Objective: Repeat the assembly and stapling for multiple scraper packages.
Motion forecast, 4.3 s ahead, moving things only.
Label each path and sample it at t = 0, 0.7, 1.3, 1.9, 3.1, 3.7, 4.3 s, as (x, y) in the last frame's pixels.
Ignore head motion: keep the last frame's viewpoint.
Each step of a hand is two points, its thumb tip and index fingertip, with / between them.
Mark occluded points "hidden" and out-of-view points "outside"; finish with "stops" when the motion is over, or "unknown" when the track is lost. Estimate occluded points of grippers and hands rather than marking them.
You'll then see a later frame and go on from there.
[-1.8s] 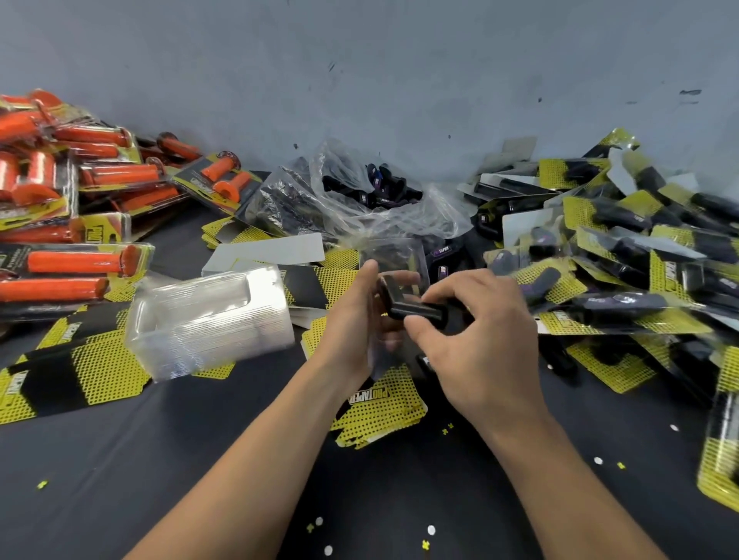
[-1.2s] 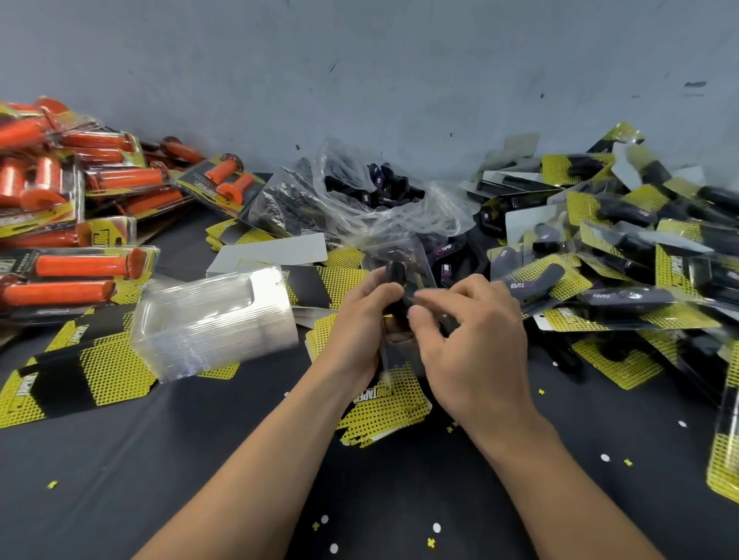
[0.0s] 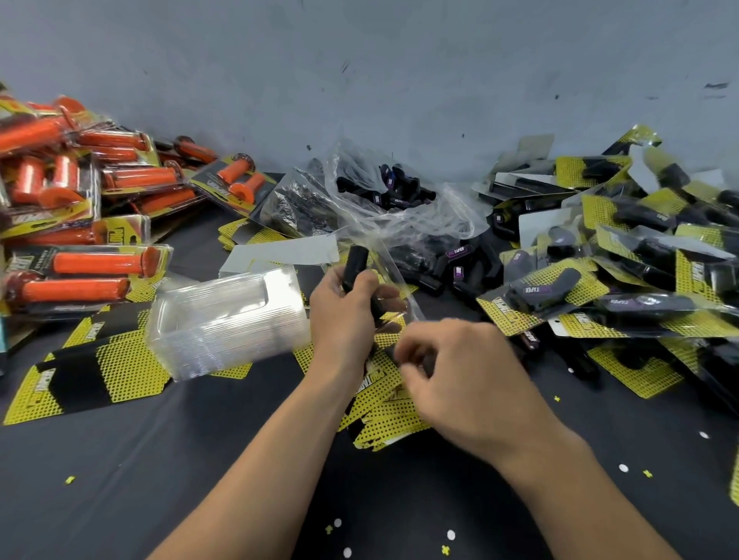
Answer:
clear plastic blister shell: (379, 283) (374, 291) (369, 275) (369, 265) (373, 269) (384, 263) (414, 268)
black angled part with purple label: (360, 279) (357, 280) (349, 271) (343, 266) (349, 263) (361, 259) (407, 261)
yellow-black backing card with white back: (375, 379) (413, 333) (425, 348) (385, 358) (394, 363) (400, 361) (422, 377)
left hand: (371, 276)/(372, 274) (371, 286)/(370, 279) (360, 273)/(363, 274) (360, 279)/(360, 279) (364, 267)/(369, 270) (381, 280)/(380, 271) (403, 279)/(400, 269)
right hand: (399, 369)/(394, 353) (448, 291)/(441, 294) (445, 331)/(441, 315) (410, 362)/(394, 333) (420, 327)/(418, 320) (430, 329)/(422, 333) (437, 302)/(442, 321)

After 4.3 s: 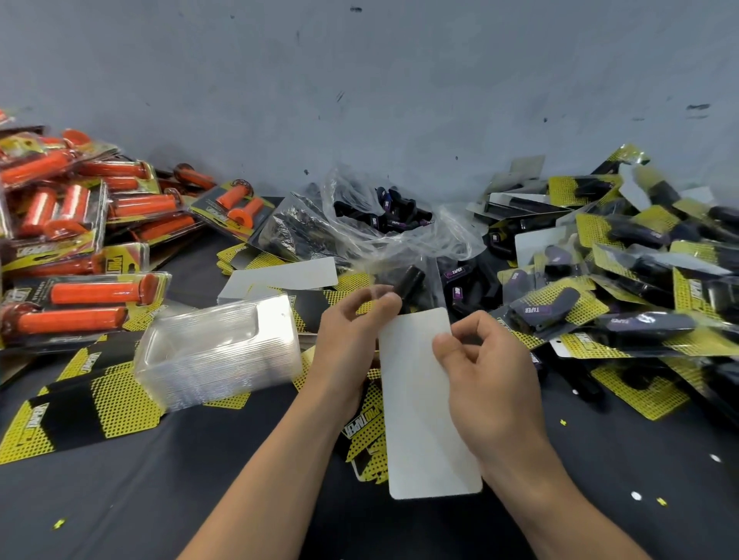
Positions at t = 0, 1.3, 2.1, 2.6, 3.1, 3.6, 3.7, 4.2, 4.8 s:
clear plastic blister shell: (413, 294) (432, 291) (415, 329) (403, 321) (401, 312) (411, 299) (405, 298) (402, 308) (385, 308)
black angled part with purple label: (406, 286) (432, 286) hidden hidden hidden hidden (405, 287) (400, 298) (386, 303)
yellow-black backing card with white back: (425, 404) (447, 390) (422, 354) (405, 325) (401, 313) (416, 297) (412, 298) (405, 310) (385, 308)
left hand: (403, 304)/(399, 294) (420, 369)/(421, 280) (382, 306)/(402, 306) (382, 278)/(390, 317) (372, 286)/(371, 308) (382, 280)/(375, 272) (395, 286)/(401, 271) (401, 312)/(402, 301) (391, 330)/(389, 298)
right hand: (438, 329)/(444, 349) (457, 318)/(467, 343) (428, 332)/(443, 357) (420, 366)/(419, 356) (414, 346)/(417, 362) (433, 343)/(447, 363) (420, 363)/(428, 371) (424, 340)/(440, 331) (457, 328)/(475, 314)

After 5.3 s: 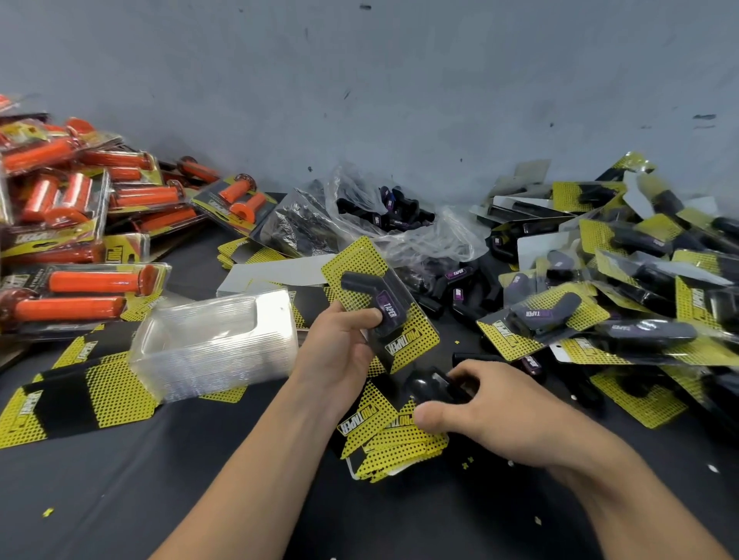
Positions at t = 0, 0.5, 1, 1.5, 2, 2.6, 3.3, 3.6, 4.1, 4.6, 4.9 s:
clear plastic blister shell: (380, 306) (384, 294) (396, 297) (401, 299) (406, 302) (401, 301) (457, 335) (445, 350) (447, 339) (447, 319) (463, 320)
black angled part with purple label: (381, 300) (381, 291) (394, 295) (399, 297) (405, 299) (394, 292) (455, 328) (446, 343) (444, 339) (447, 319) (458, 325)
yellow-black backing card with white back: (380, 306) (384, 294) (396, 297) (401, 299) (406, 302) (401, 301) (458, 335) (446, 350) (447, 339) (447, 319) (463, 317)
black stapler: (445, 395) (437, 376) (438, 369) (440, 370) (448, 374) (460, 405) stops
left hand: (383, 324)/(378, 294) (380, 308)/(378, 278) (396, 317)/(397, 286) (402, 321)/(403, 291) (408, 321)/(409, 291) (396, 305)/(400, 281) (396, 318)/(395, 297) (390, 314)/(391, 298) (394, 306)/(401, 299) (381, 296)/(397, 302) (394, 326)/(392, 303)
right hand: (409, 411)/(440, 397) (405, 407)/(428, 355) (407, 403)/(430, 336) (410, 395)/(430, 339) (416, 392)/(429, 354) (418, 338)/(434, 337) (503, 317)/(502, 332) (488, 347)/(472, 338) (489, 324)/(480, 313) (493, 334)/(480, 325) (493, 353)/(490, 333)

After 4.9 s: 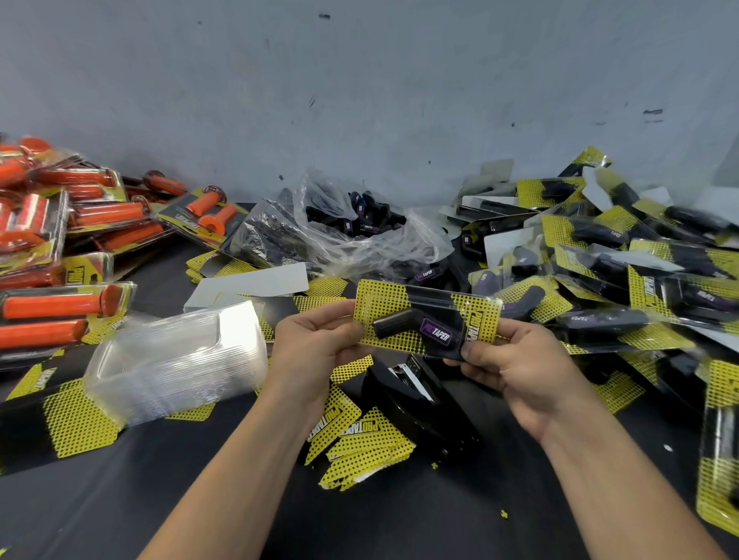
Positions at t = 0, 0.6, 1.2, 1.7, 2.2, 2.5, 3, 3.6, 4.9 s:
clear plastic blister shell: (427, 321) (509, 248) (487, 249) stops
black angled part with purple label: (423, 327) (515, 246) (487, 248) stops
yellow-black backing card with white back: (427, 319) (509, 248) (489, 254) stops
clear plastic blister shell: hidden (168, 348) (168, 348) (205, 341) (255, 261) (424, 334) (413, 325) (350, 324) (375, 309)
black angled part with purple label: hidden hidden hidden hidden hidden hidden hidden (422, 299) (370, 341)
left hand: (361, 332)/(357, 309) (350, 308)/(355, 298) (223, 288)/(248, 259) (199, 315)/(207, 300) (245, 256)/(238, 255) (425, 307)/(410, 307) (382, 284)/(435, 301) (309, 279)/(359, 291) (385, 338)/(401, 293)
right hand: (458, 352)/(454, 332) (492, 307)/(493, 299) (410, 358)/(400, 358) (403, 365)/(390, 366) (402, 363)/(391, 360) (436, 309)/(423, 306) (409, 312)/(420, 296) (431, 311)/(421, 293) (376, 331)/(390, 309)

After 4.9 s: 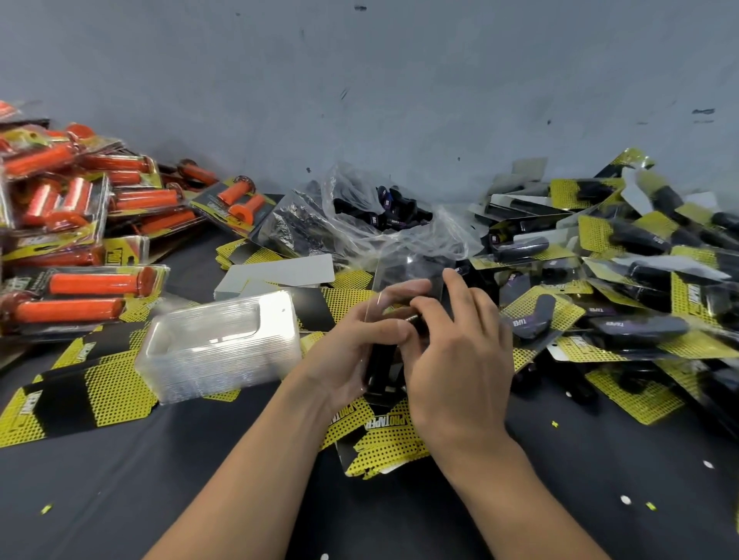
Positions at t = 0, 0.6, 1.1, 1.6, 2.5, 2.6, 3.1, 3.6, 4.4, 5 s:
clear plastic blister shell: (404, 303) (388, 319) (390, 331) (382, 316) (388, 312) (381, 312) (409, 316) (413, 310) (421, 327) (463, 311)
black angled part with purple label: (398, 335) (387, 320) (432, 300) (427, 303) (385, 319) (382, 318) (397, 322) (412, 309) (426, 340) (465, 324)
left hand: (415, 332)/(431, 288) (395, 324)/(395, 275) (369, 280)/(402, 268) (350, 270)/(398, 270) (398, 322)/(405, 278) (395, 321)/(405, 283) (405, 320)/(403, 282) (379, 288)/(398, 286) (419, 367)/(443, 289) (458, 357)/(445, 275)
right hand: (405, 325)/(419, 304) (377, 355)/(397, 356) (435, 316)/(411, 302) (436, 313)/(417, 344) (457, 307)/(444, 331) (453, 311)/(442, 334) (450, 325)/(450, 321) (427, 320)/(433, 315) (424, 326)/(433, 301) (470, 297)/(498, 288)

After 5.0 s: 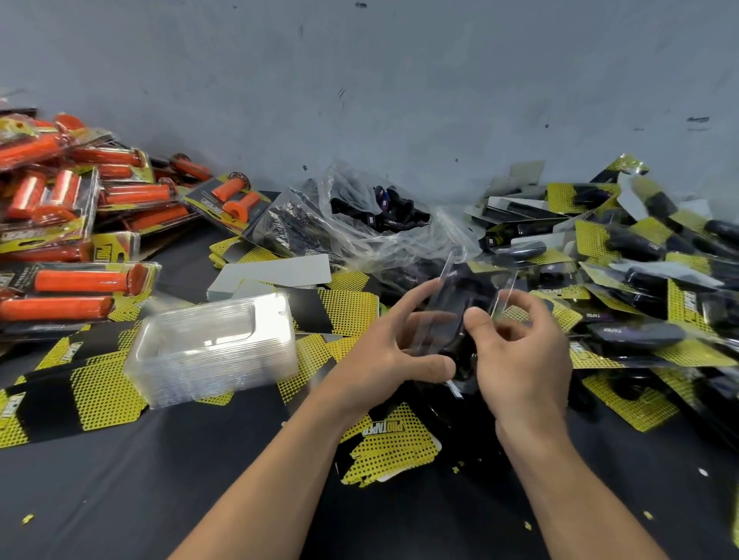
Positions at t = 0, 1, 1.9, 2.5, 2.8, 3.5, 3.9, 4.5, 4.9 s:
clear plastic blister shell: (464, 318) (444, 314) (387, 287) (371, 293) (368, 290) (383, 289) (395, 300) (395, 303) (402, 295)
black angled part with purple label: (464, 329) (452, 316) (381, 282) (365, 285) (363, 284) (380, 273) (382, 290) (385, 278) (389, 292)
yellow-black backing card with white back: (387, 439) (387, 439) (387, 439) (378, 444) (404, 378) (425, 342) (414, 356) (435, 341) (437, 349)
left hand: (458, 363)/(445, 279) (422, 318)/(428, 296) (356, 270)/(386, 266) (342, 271)/(382, 274) (337, 273)/(377, 273) (364, 276)/(391, 281) (359, 277)/(386, 284) (372, 292)/(366, 278) (390, 315)/(362, 290)
right hand: (470, 302)/(498, 293) (445, 310)/(453, 313) (495, 287)/(485, 326) (362, 444)/(346, 415) (426, 334)/(413, 351) (443, 349)/(448, 320) (434, 362)/(423, 357) (467, 349)/(458, 338) (478, 350)/(465, 342)

